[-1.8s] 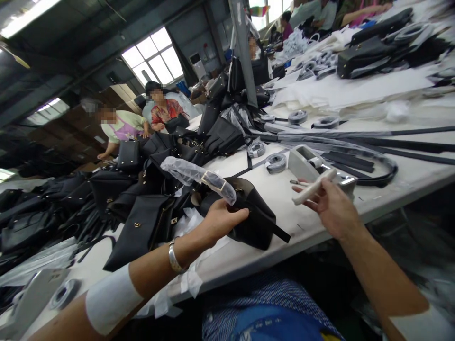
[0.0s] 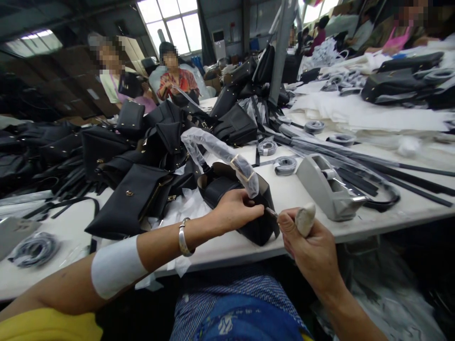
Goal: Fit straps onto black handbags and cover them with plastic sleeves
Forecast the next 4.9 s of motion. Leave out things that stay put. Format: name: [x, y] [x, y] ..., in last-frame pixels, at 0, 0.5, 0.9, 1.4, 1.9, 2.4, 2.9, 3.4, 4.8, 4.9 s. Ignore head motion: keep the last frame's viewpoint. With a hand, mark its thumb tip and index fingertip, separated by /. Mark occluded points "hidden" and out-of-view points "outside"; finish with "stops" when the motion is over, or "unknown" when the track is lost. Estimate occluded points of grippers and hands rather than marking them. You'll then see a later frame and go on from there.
black handbag with wrapped strap: [238, 193] [238, 193] [239, 193] [249, 196] [254, 207] [249, 206] [238, 207] [234, 208] [224, 203] [224, 203]
T-handle screwdriver: [301, 223] [305, 217] [295, 219] [293, 211] [274, 195] [283, 199] stops
left hand: [264, 208]/[261, 211] [263, 207]/[264, 209] [260, 209]/[258, 216] [259, 203]/[254, 208] [267, 202]/[262, 190] [266, 198]/[265, 188] [255, 220]/[254, 203] [233, 194]/[242, 194] [198, 241]/[203, 237] [197, 245]/[203, 242]
right hand: [279, 218]/[279, 222] [283, 210]/[285, 216] [276, 216]/[277, 223] [285, 204]/[285, 215] [280, 194]/[272, 192] [264, 204]/[260, 193] [256, 184]/[254, 188] [249, 215]/[249, 210] [202, 256]/[200, 264] [212, 251]/[210, 252]

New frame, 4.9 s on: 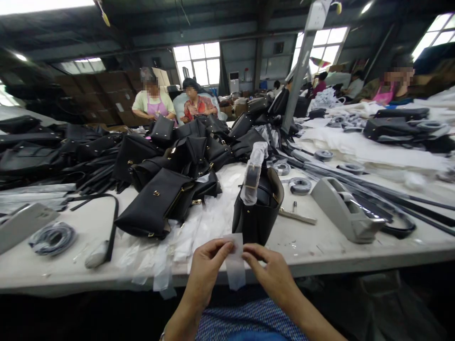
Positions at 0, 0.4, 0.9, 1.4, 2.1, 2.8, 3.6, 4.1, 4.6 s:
clear plastic sleeve: [235, 260] [229, 269] [222, 273] [224, 283] [240, 237] [241, 233] [240, 245] [242, 232] [243, 231]
left hand: [232, 243]/[235, 243] [234, 254]/[229, 257] [224, 273]/[221, 271] [229, 260]/[230, 259] [239, 215]/[244, 217] [237, 229]/[241, 226] [236, 235]/[241, 237] [248, 237]/[245, 237] [249, 238]/[245, 236]
right hand: [244, 252]/[240, 254] [243, 240]/[244, 241] [236, 240]/[241, 253] [234, 242]/[241, 256] [245, 222]/[245, 225] [242, 220]/[243, 228] [246, 224]/[246, 239] [298, 214]/[294, 213] [374, 197]/[370, 204]

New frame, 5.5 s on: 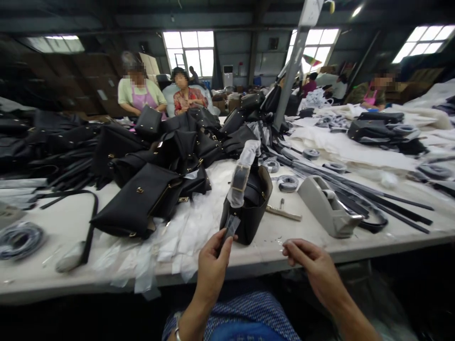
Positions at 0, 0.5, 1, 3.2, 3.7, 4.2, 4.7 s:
black handbag with wrapped strap: [247, 204] [246, 201] [243, 202] [260, 197] [249, 211] [258, 211] [263, 212]
clear plastic sleeve: [230, 232] [229, 238] [232, 240] [205, 194] hidden hidden hidden
left hand: [233, 238]/[229, 229] [231, 241]/[231, 235] [235, 241]/[239, 251] [209, 222]/[196, 203] [243, 245]/[246, 245] [232, 237]/[239, 245] [224, 208]/[223, 210]
right hand: [289, 245]/[286, 248] [232, 227]/[234, 237] [229, 234]/[226, 238] [299, 130]/[263, 166] [291, 160]/[293, 160] [255, 240]/[251, 244] [261, 247]/[255, 250]

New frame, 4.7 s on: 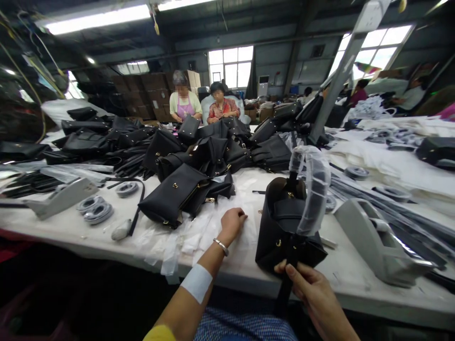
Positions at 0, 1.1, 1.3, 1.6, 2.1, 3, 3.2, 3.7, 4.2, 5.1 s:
black handbag with wrapped strap: [289, 227] [288, 224] [286, 226] [287, 225] [289, 226] [286, 225] [287, 225] [285, 222] [283, 220] [279, 218]
clear plastic sleeve: hidden [258, 269] [264, 271] [256, 267] [241, 292] [246, 295] [242, 297] [270, 275] [274, 270] [273, 252]
left hand: [246, 216]/[245, 217] [259, 271]/[260, 272] [269, 274]/[272, 270] [256, 262]/[257, 267] [241, 291]/[240, 294] [245, 295]/[245, 297] [249, 289]/[249, 289] [273, 251]/[276, 255] [274, 245]/[273, 241] [272, 265]/[278, 263]
right hand: [284, 264]/[276, 266] [279, 271]/[270, 269] [274, 268]/[265, 265] [278, 274]/[268, 268] [288, 259]/[283, 255] [281, 260]/[277, 254] [280, 261]/[275, 256] [284, 254]/[276, 263] [279, 249]/[276, 250] [272, 247]/[274, 266]

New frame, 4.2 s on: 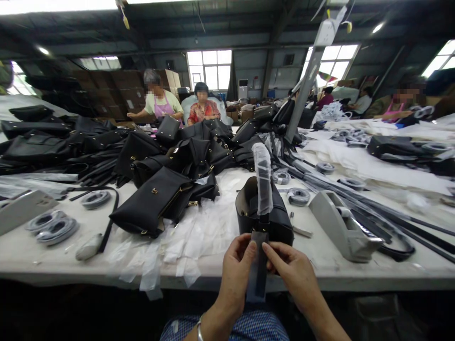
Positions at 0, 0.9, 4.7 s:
black handbag with wrapped strap: [263, 216] [260, 215] [265, 227]
clear plastic sleeve: [257, 266] [256, 248] [256, 260]
left hand: [255, 242]/[255, 238] [254, 261]/[261, 259] [264, 272]/[262, 272]
right hand: [261, 244]/[259, 246] [254, 244]/[257, 262] [368, 222]/[366, 226]

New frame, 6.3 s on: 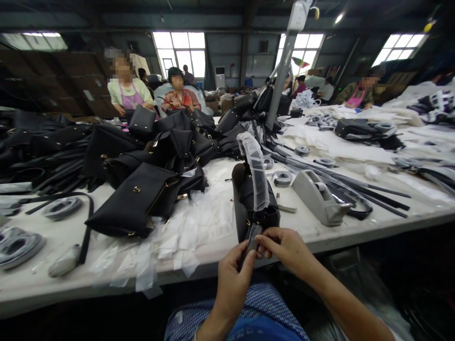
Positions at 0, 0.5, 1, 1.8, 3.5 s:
black handbag with wrapped strap: [255, 204] [255, 206] [254, 205] [254, 208] [387, 78]
clear plastic sleeve: [252, 242] [255, 246] [258, 250] [254, 253] [391, 36]
left hand: [256, 251]/[257, 242] [255, 244]/[261, 260] [262, 249]/[266, 265] [255, 250]/[260, 274] unknown
right hand: [255, 237]/[259, 251] [257, 241]/[253, 246] [250, 247]/[244, 245] [264, 243]/[247, 241] outside/[436, 25]

